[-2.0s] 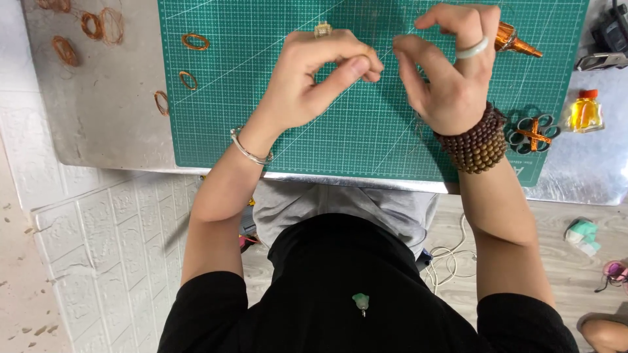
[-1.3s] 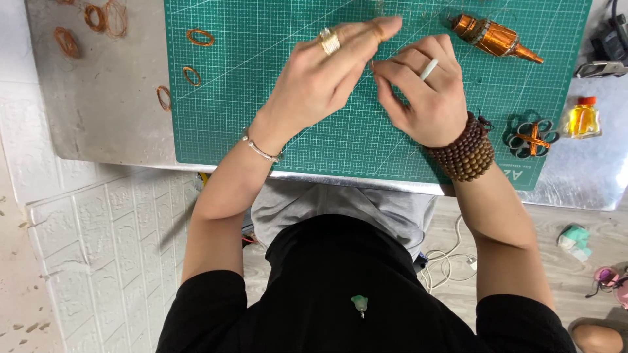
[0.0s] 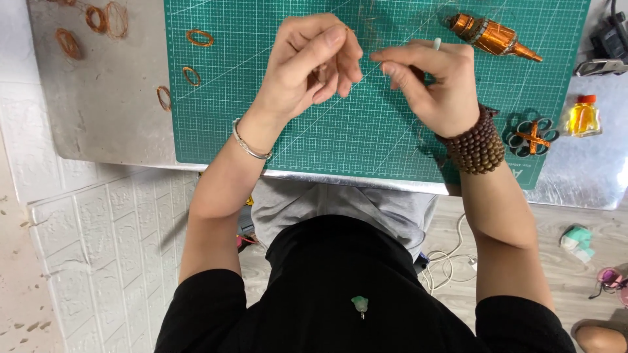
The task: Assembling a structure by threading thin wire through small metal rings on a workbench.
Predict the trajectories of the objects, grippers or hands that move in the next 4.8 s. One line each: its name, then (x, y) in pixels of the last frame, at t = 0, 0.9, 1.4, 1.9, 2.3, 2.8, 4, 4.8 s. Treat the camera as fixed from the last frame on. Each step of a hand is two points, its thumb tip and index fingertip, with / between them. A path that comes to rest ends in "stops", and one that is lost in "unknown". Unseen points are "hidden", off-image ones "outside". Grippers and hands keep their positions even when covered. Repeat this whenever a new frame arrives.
thin copper wire: (351, 33) (385, 54) (373, 42) (370, 44) (364, 36) (365, 39) (377, 55) (377, 63)
left hand: (344, 37)/(360, 60) (382, 61)/(388, 64) (370, 54)/(377, 62) (371, 56)/(383, 58) (361, 41)/(368, 64) (363, 47)/(377, 50) (373, 61)/(378, 76) (376, 67)/(370, 91)
right hand: (382, 64)/(375, 57) (405, 49)/(396, 47) unknown

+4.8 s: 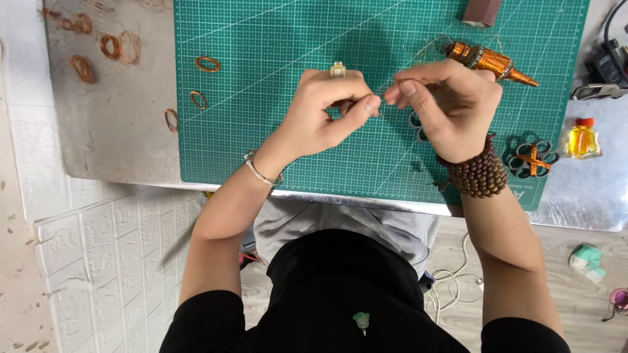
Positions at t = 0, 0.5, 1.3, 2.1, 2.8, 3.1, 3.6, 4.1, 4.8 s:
thin copper wire: (379, 95) (375, 94) (371, 76) (374, 89) (350, 66) (366, 76) (362, 74) (375, 103) (367, 60)
left hand: (378, 100)/(372, 120) (374, 101)/(372, 120) (371, 83)/(367, 88) (375, 94)/(372, 99) (360, 68)/(351, 69) (376, 79)/(369, 73) (373, 77)/(367, 70) (374, 108)/(373, 123) (358, 75)/(374, 62)
right hand: (405, 81)/(397, 78) (397, 83)/(398, 76) (399, 79)/(402, 70) (395, 114)/(385, 115) (426, 79)/(423, 63) (388, 79)/(393, 79) (392, 86)/(389, 85) (426, 71)/(420, 74) (376, 104)/(381, 104)

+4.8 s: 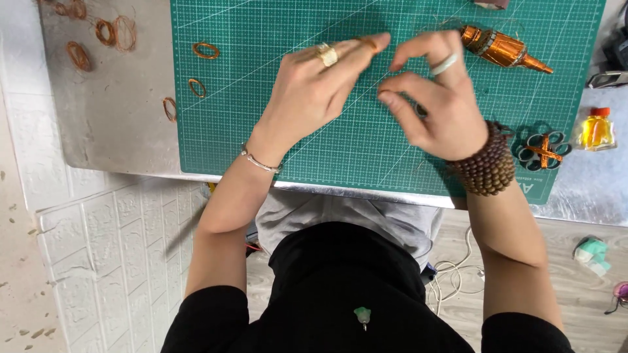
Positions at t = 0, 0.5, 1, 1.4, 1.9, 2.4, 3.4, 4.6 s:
thin copper wire: (371, 45) (377, 88) (362, 80) (344, 67) (377, 55) (371, 73) (378, 80) (355, 65)
left hand: (362, 61)/(379, 47) (375, 96)/(397, 100) (361, 84)/(363, 111) (335, 71)/(342, 107) (377, 80)/(386, 56) (372, 76)/(369, 84) (377, 89)/(378, 97) (362, 90)/(383, 65)
right hand: (380, 92)/(385, 93) (396, 79)/(399, 78) (402, 66)/(395, 64) (395, 73)/(393, 73) (391, 87)/(392, 90) (398, 80)/(402, 71) (387, 84)/(385, 87) (398, 88)/(403, 91)

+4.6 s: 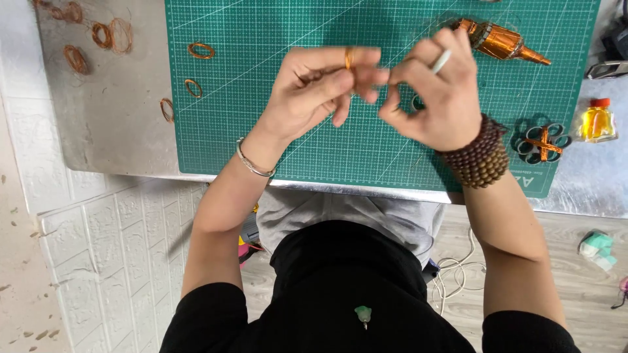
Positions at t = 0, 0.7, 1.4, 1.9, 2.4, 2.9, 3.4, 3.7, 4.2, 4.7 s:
thin copper wire: (348, 59) (377, 70) (358, 49) (369, 68) (359, 59) (369, 67) (368, 57) (348, 38) (342, 33) (351, 33)
left hand: (355, 83)/(376, 57) (375, 77)/(376, 76) (358, 62)/(359, 50) (370, 77)/(369, 74) (358, 65)/(359, 70) (366, 66)/(377, 85) (363, 56)/(372, 65) (349, 44)/(359, 46) (345, 42)/(357, 39) (348, 36)/(355, 35)
right hand: (393, 82)/(398, 84) (400, 86)/(397, 89) (349, 106)/(368, 79) (403, 67)/(400, 68) (434, 80)/(430, 54) (379, 79)/(392, 68) (376, 75)/(387, 79) (373, 87)/(382, 84) (388, 70)/(367, 105) (364, 76)/(366, 49)

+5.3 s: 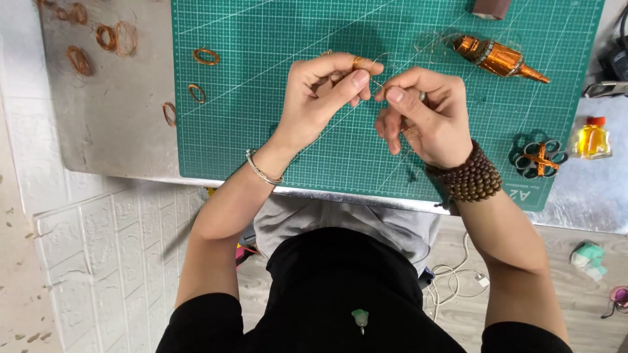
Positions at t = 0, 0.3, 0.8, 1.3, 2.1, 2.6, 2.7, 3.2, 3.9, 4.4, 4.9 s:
left hand: (366, 76)/(379, 69) (368, 75)/(375, 75) (361, 78)/(370, 80) (362, 72)/(361, 83) (365, 89)/(373, 85) (367, 79)/(375, 79) (368, 77)/(377, 76) (370, 71)/(374, 76) (374, 73)/(380, 78) (366, 61)/(369, 67) (369, 67)/(371, 76)
right hand: (390, 93)/(377, 98) (387, 92)/(386, 94) (403, 102)/(384, 123) (376, 102)/(376, 105) (417, 95)/(374, 122) (403, 107)/(400, 104) (402, 107)/(392, 106) (516, 6)/outside outside outside outside

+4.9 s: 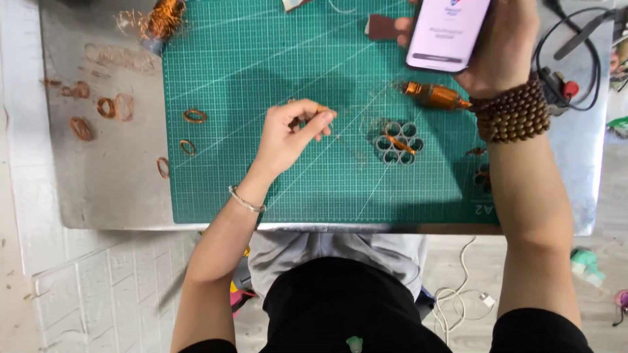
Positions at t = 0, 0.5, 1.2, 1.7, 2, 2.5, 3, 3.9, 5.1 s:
black smartphone: (448, 22) (434, 68) (420, 71) (408, 81) (405, 87) (405, 93) (409, 88) (417, 105) hidden
right hand: outside (485, 30)/(418, 24) (438, 22)/(414, 13) (399, 130)/(405, 59) (396, 147)/(411, 68) (410, 121)/(417, 66) (413, 123)/(416, 63) (433, 97)/(416, 81) unknown

